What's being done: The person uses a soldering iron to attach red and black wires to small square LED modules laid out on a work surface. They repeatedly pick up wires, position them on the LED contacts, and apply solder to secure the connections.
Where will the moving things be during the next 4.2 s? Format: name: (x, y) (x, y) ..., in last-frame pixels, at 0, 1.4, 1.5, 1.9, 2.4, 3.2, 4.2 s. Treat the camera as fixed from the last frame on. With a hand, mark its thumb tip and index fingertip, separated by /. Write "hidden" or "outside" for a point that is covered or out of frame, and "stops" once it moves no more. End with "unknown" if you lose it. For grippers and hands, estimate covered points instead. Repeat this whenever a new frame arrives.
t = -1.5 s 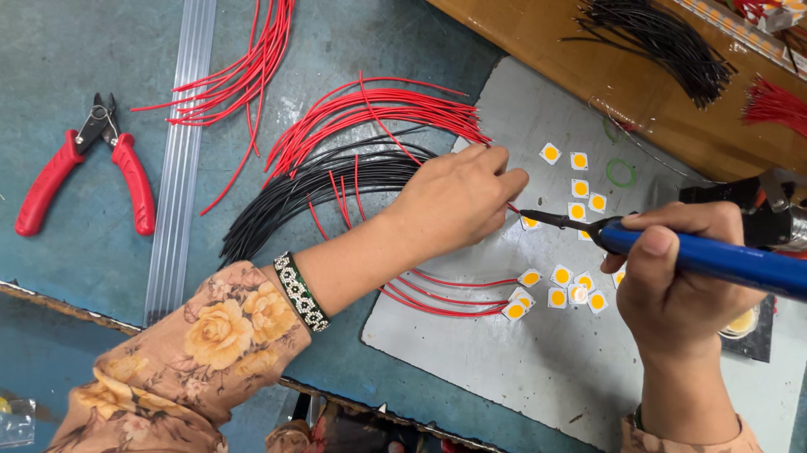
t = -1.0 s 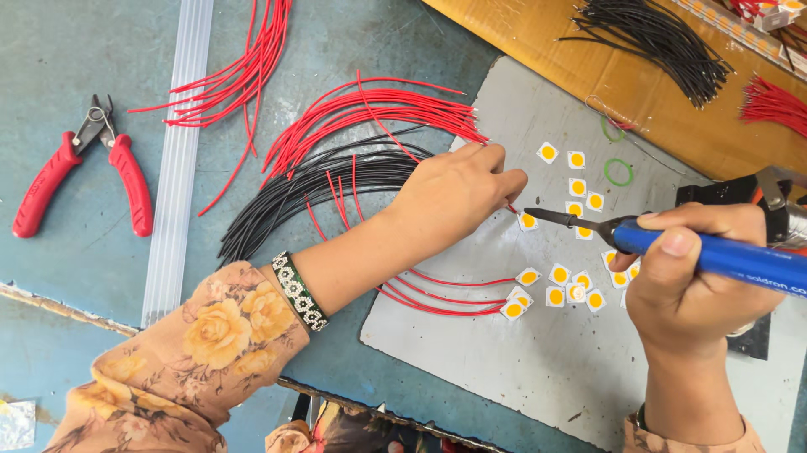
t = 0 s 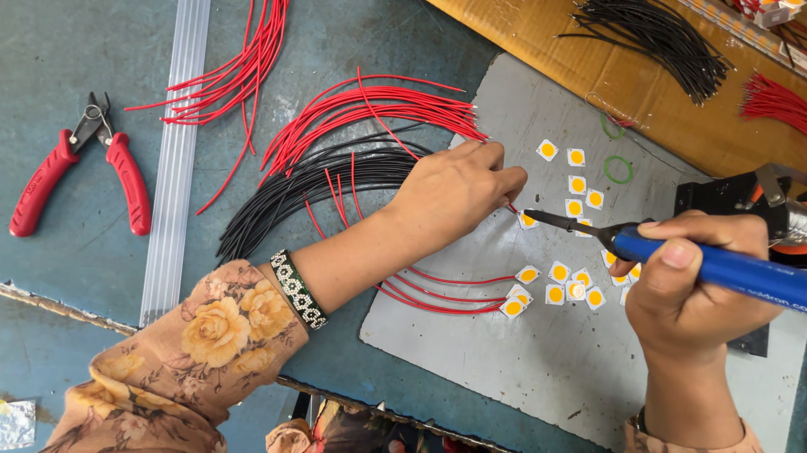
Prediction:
blue soldering iron: (687, 257) (683, 255) (682, 256) (674, 255) (725, 259) (755, 276) (755, 283)
LED module with a red wire: (526, 218) (527, 217) (526, 217) (528, 217) (528, 213) (545, 215) (563, 222)
left hand: (506, 205)/(505, 192) (505, 201)/(504, 191) (505, 199)/(503, 191) (505, 197)/(503, 191) (505, 196)/(504, 189) (513, 202)/(522, 192) (516, 212)/(533, 202)
right hand: (670, 241)/(669, 234) (653, 237)/(658, 229) (645, 237)/(651, 229) (621, 233)/(630, 228) outside/(745, 272) outside/(743, 312) outside/(776, 292)

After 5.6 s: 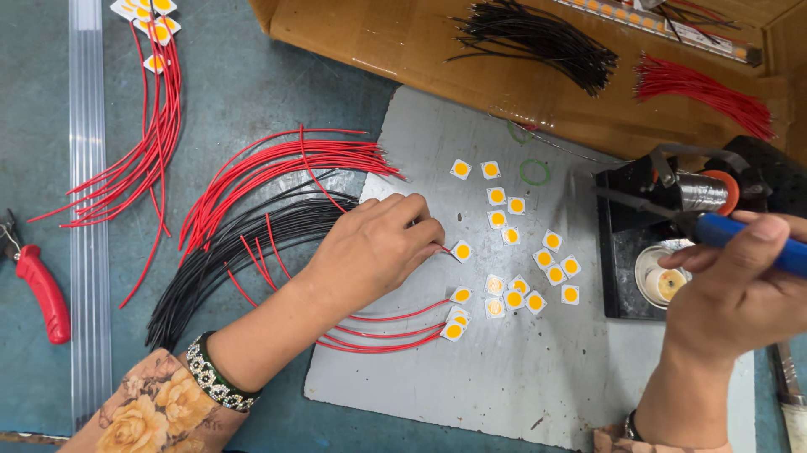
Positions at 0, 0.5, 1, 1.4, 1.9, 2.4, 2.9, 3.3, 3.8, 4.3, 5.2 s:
blue soldering iron: (719, 230) (724, 230) (711, 228) (717, 226) (711, 224) (720, 216) (660, 285) (607, 347) (593, 339) (590, 335) (598, 329)
right hand: (769, 241)/(728, 240) (703, 202)/(701, 211) (688, 196)/(686, 207) (699, 198)/(690, 208) (696, 197)/(688, 207) (756, 239)/(730, 225) (745, 308)/(694, 283) (590, 351)/(600, 302) (569, 341)/(576, 297) (563, 339)/(570, 293) (587, 342)/(593, 285)

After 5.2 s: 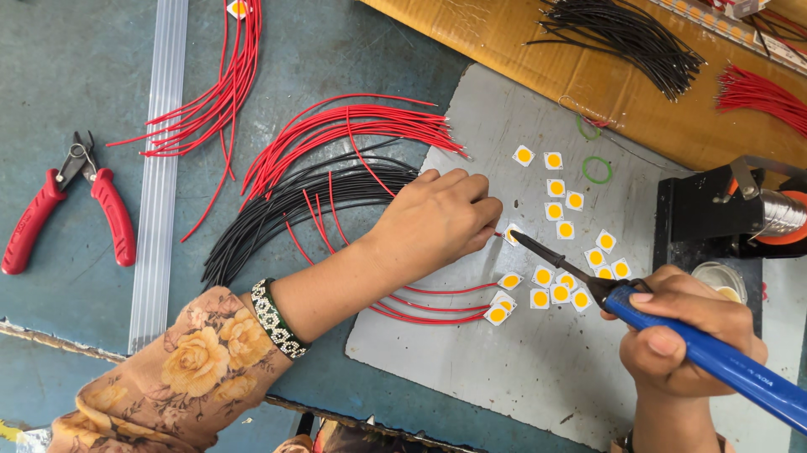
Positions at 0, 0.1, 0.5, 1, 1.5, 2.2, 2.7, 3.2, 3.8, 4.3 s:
blue soldering iron: (666, 331) (665, 329) (675, 322) (747, 274) (783, 264) (770, 248) outside outside outside outside
LED module with a red wire: (512, 234) (512, 234) (512, 234) (514, 254) (514, 267) hidden hidden hidden hidden hidden
bunch of red-wired LED modules: (431, 310) (431, 310) (431, 310) (431, 310) (462, 306) (527, 316) outside (427, 81) (486, 125) (486, 125)
square LED module: (580, 299) (580, 299) (580, 299) (580, 299) (580, 299) (580, 299) (580, 299) (580, 299) (583, 299) (551, 312)
square LED module: (540, 298) (540, 298) (540, 298) (540, 298) (540, 298) (540, 298) (540, 298) (540, 298) (523, 309) (509, 318)
square LED module: (542, 276) (542, 276) (542, 276) (542, 276) (542, 276) (542, 276) (542, 276) (542, 276) (522, 283) (505, 290)
square LED module: (560, 293) (560, 293) (560, 293) (560, 293) (560, 293) (560, 293) (560, 293) (560, 293) (544, 299) (530, 305)
square LED module: (566, 282) (566, 282) (566, 282) (566, 282) (566, 282) (566, 282) (566, 282) (566, 282) (547, 288) (530, 292)
left hand: (490, 234)/(483, 222) (489, 234)/(482, 223) (490, 233)/(482, 222) (489, 249)/(483, 240) (454, 330)/(466, 248) (493, 309)/(481, 299) outside (424, 83)/(418, 67) (576, 316)/(599, 294) (520, 321)/(536, 300)
right hand: (657, 340)/(663, 288) (663, 341)/(668, 288) (686, 334)/(693, 287) outside/(746, 310) outside/(792, 272) outside/(771, 256) outside/(802, 271) outside outside outside

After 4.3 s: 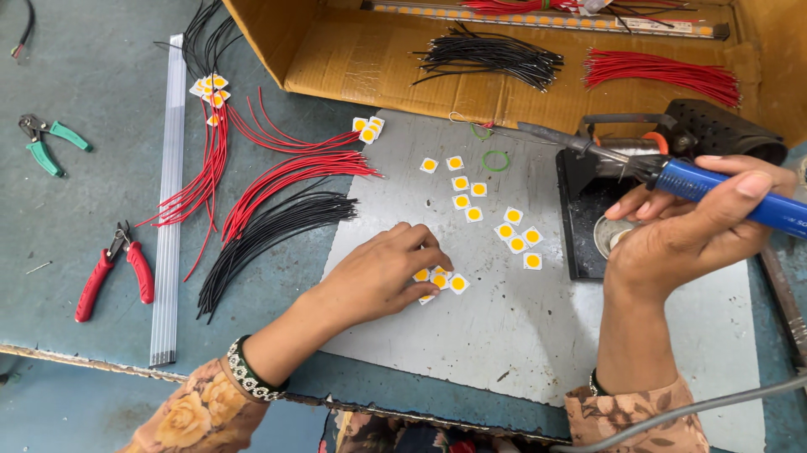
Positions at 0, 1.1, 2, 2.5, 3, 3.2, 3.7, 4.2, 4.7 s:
blue soldering iron: (687, 180) (655, 222) (640, 210) (627, 205) (598, 184) (598, 178) (595, 174) stops
square LED module: (458, 283) (467, 289) (467, 289) (461, 315) stops
square LED module: (421, 273) hidden hidden hidden hidden (429, 288) stops
left hand: (433, 296)/(443, 275) (446, 299)/(456, 276) (471, 316)/(478, 290) (468, 335)/(467, 305) (475, 325)/(466, 292) (453, 285)/(445, 264) (452, 298)/(443, 271) (428, 257)/(433, 238) (435, 271)/(440, 253)
right hand: (753, 192)/(704, 182) (713, 281)/(653, 287) (704, 271)/(650, 279) (695, 265)/(645, 277) (693, 270)/(645, 283) stops

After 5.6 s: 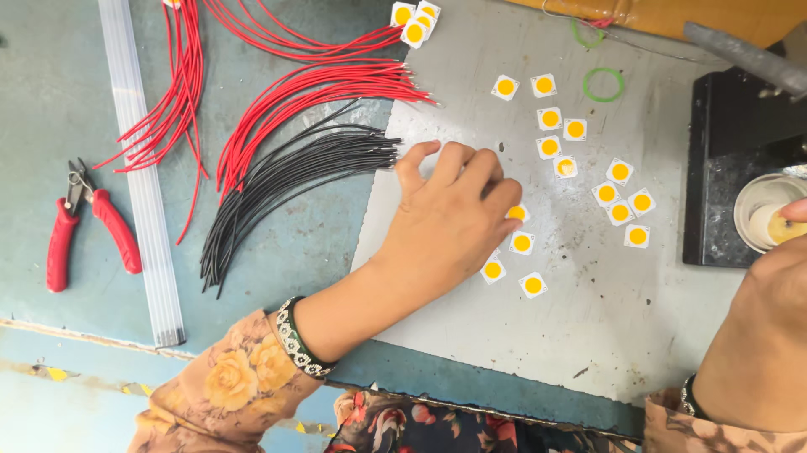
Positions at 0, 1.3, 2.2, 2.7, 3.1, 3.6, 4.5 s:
blue soldering iron: (757, 59) (750, 61) (750, 56) (754, 58) (781, 60) outside outside
left hand: (508, 223)/(507, 204) (483, 236)/(501, 232) (486, 288)/(506, 256) (488, 282)/(498, 254) (490, 255)/(505, 235) (559, 178)/(566, 160) (543, 173)/(549, 140)
right hand: outside/(781, 243) outside/(776, 245) outside/(781, 244) outside/(784, 241) outside/(796, 244) outside outside

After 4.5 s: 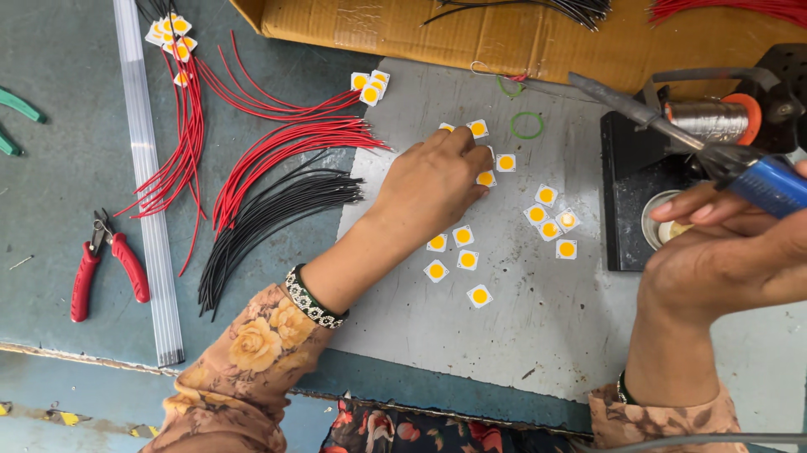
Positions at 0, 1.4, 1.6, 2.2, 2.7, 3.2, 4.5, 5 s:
blue soldering iron: (729, 164) (742, 165) (738, 166) (738, 164) (733, 160) (728, 163) (758, 171) (765, 173)
square LED module: (482, 148) (482, 148) (482, 148) (465, 160) (439, 172) (398, 210) stops
square LED module: (485, 179) (425, 207) stops
left hand: (481, 194)/(480, 167) (452, 136)/(470, 127) (453, 142)/(464, 129) (432, 148)/(455, 141) (433, 178)/(437, 162) (396, 200)/(394, 188) (472, 129)/(482, 111) (450, 129)/(471, 124)
right hand: outside/(748, 190) outside/(768, 181) outside/(771, 181) outside/(764, 184) outside/(764, 171) outside/(740, 185) outside/(782, 190) outside/(786, 185)

